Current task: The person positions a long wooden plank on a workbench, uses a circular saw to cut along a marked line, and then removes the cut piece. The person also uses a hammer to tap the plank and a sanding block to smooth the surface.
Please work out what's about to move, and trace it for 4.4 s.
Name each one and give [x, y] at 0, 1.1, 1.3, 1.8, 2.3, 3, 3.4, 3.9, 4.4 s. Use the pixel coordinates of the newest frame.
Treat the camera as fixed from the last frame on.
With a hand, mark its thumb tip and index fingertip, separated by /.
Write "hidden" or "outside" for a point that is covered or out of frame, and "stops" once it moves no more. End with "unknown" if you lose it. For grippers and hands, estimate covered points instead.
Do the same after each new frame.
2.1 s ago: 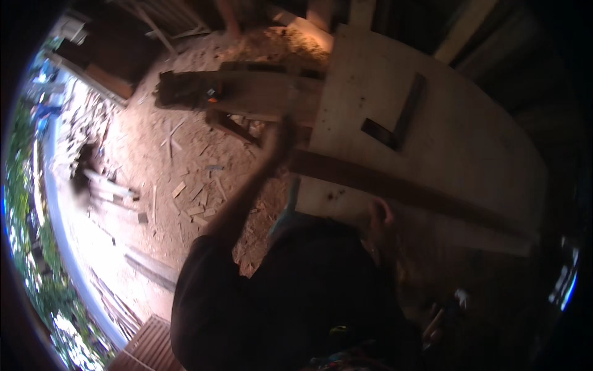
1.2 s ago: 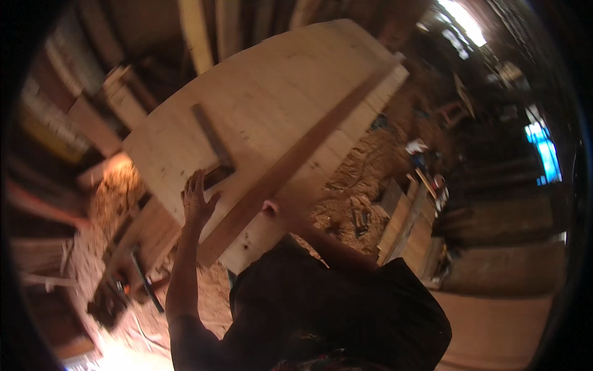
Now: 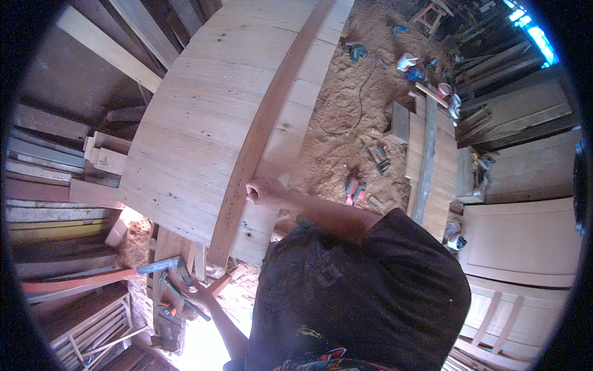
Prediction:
long reddish wooden plank: [262, 125] [262, 125] [262, 125] [262, 125] [262, 125] [262, 125] [262, 125] [271, 58] [242, 65]
left hand: [191, 277]/[181, 281] [242, 225]/[249, 224] [247, 216]/[253, 219] [313, 126]/[311, 131] [310, 64]/[306, 66] [319, 15]/[314, 17] [316, 1]/[308, 0] outside outside
right hand: [248, 197]/[252, 194] [384, 220]/[384, 217] [357, 216]/[359, 219] [371, 172]/[369, 178] [372, 141]/[371, 145] [383, 86]/[384, 90] [389, 93]/[389, 99] [391, 66]/[392, 71] [377, 69]/[379, 72]

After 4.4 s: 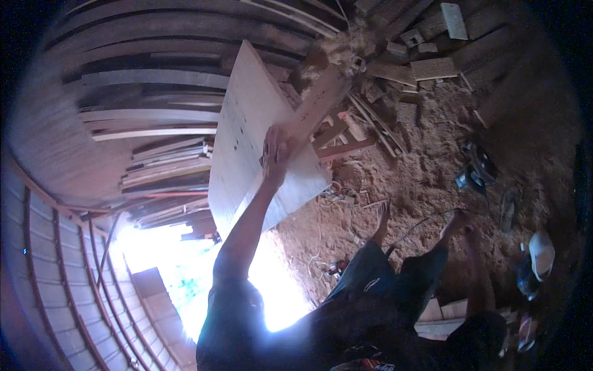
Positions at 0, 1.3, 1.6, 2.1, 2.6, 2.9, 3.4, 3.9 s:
circular saw: [475, 169] hidden hidden [488, 271] [438, 264] [386, 231] [341, 213] [344, 245]
long reddish wooden plank: [287, 139] [273, 188] [292, 170] [290, 162] stops
left hand: [285, 145]/[276, 129] [285, 151]/[275, 137] [299, 133]/[283, 120] [366, 216]/[342, 191] [327, 263]/[330, 261] [322, 282]/[327, 280] [300, 278]/[303, 275] [201, 203]/[194, 195]
right hand: [464, 232]/[466, 234] [487, 188]/[489, 192] [499, 217]/[500, 221] [495, 267]/[495, 271] [452, 259]/[455, 263] [394, 223]/[400, 227] [342, 218]/[349, 215] [335, 249]/[349, 242]

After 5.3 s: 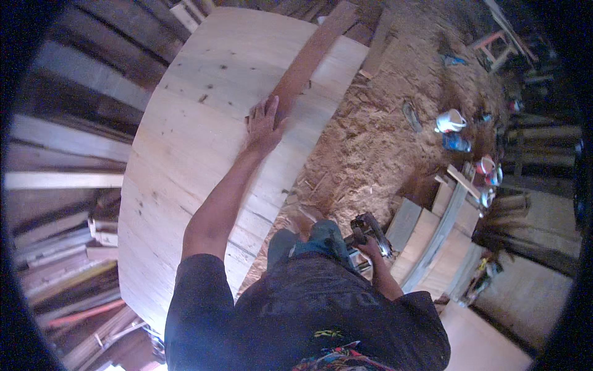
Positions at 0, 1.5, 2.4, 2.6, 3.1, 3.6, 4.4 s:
circular saw: [369, 234] [252, 267] [276, 313] [286, 337] [262, 343] [239, 359] [190, 368]
long reddish wooden plank: [278, 107] [184, 330] stops
left hand: [286, 122]/[275, 98] [260, 347]/[258, 349] [207, 359]/[205, 357] [189, 356]/[186, 353] [168, 336]/[164, 331] [181, 328]/[176, 320] [186, 330]/[182, 319]
right hand: [355, 246]/[360, 238] [254, 282]/[260, 263] [270, 316]/[273, 311] [276, 334]/[279, 331] [263, 343]/[264, 344] [240, 361]/[243, 360] [187, 370]/[192, 368]

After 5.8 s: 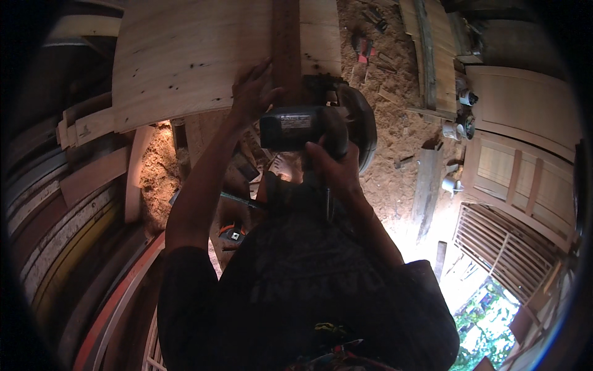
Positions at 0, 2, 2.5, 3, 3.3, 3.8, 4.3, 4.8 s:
circular saw: [324, 125] [322, 94] [322, 84] [320, 71] [321, 64] [316, 53] [313, 43] [316, 33]
left hand: [281, 91]/[272, 64] [254, 72]/[265, 66] [251, 73]/[257, 61] [289, 104]/[264, 71] [297, 103]/[264, 72] [291, 99]/[266, 71] [277, 92]/[252, 67] [272, 86]/[251, 62]
right hand: [310, 145]/[317, 148] [310, 111]/[315, 118] [308, 100]/[314, 104] [305, 86]/[310, 81] [303, 78]/[307, 69] [293, 63]/[300, 57] [278, 50]/[290, 49] [284, 42]/[292, 38]

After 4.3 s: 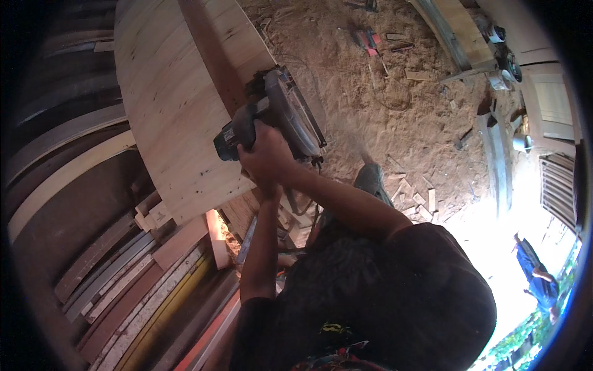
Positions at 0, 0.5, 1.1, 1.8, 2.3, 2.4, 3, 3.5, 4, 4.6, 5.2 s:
circular saw: [269, 116] [265, 106] [257, 96] [249, 82] [243, 72] [242, 71] [237, 68] [233, 66] [237, 66] [235, 60] [230, 55]
left hand: [282, 154]/[251, 144] [277, 149]/[248, 139] [271, 139]/[244, 130] [263, 127]/[235, 122] [257, 119]/[231, 113] [256, 118]/[231, 111] [246, 109]/[227, 104] [352, 187]/[354, 176] [249, 126]/[231, 119] [247, 113]/[227, 111] [246, 105]/[229, 105]
right hand: [241, 147]/[252, 135] [240, 139]/[248, 126] [230, 123]/[242, 112] [224, 107]/[235, 97] [217, 95]/[229, 88] [217, 94]/[229, 86] [212, 87]/[226, 78] [215, 77]/[223, 71] [213, 84]/[222, 76] [209, 82]/[220, 72] [205, 75]/[215, 68]

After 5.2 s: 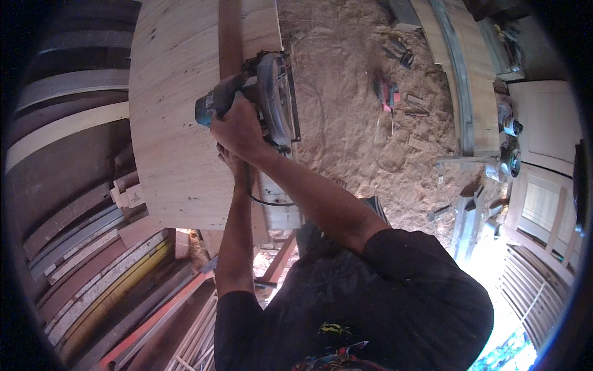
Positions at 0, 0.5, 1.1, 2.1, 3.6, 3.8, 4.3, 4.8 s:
circular saw: [249, 97] [248, 91] [248, 79] [246, 57] [245, 23] [240, 20] [241, 12] [243, 5]
left hand: [248, 139]/[231, 131] [251, 132]/[226, 125] [257, 125]/[232, 114] [253, 111]/[228, 97] [252, 80]/[229, 67] [250, 79]/[228, 65] [249, 65]/[228, 56] [248, 61]/[228, 49]
right hand: [217, 113]/[230, 106] [217, 108]/[231, 90] [218, 89]/[229, 83] [214, 65]/[224, 61] [219, 32]/[227, 28] [214, 28]/[223, 25] [216, 20]/[224, 17] [215, 13]/[226, 10]

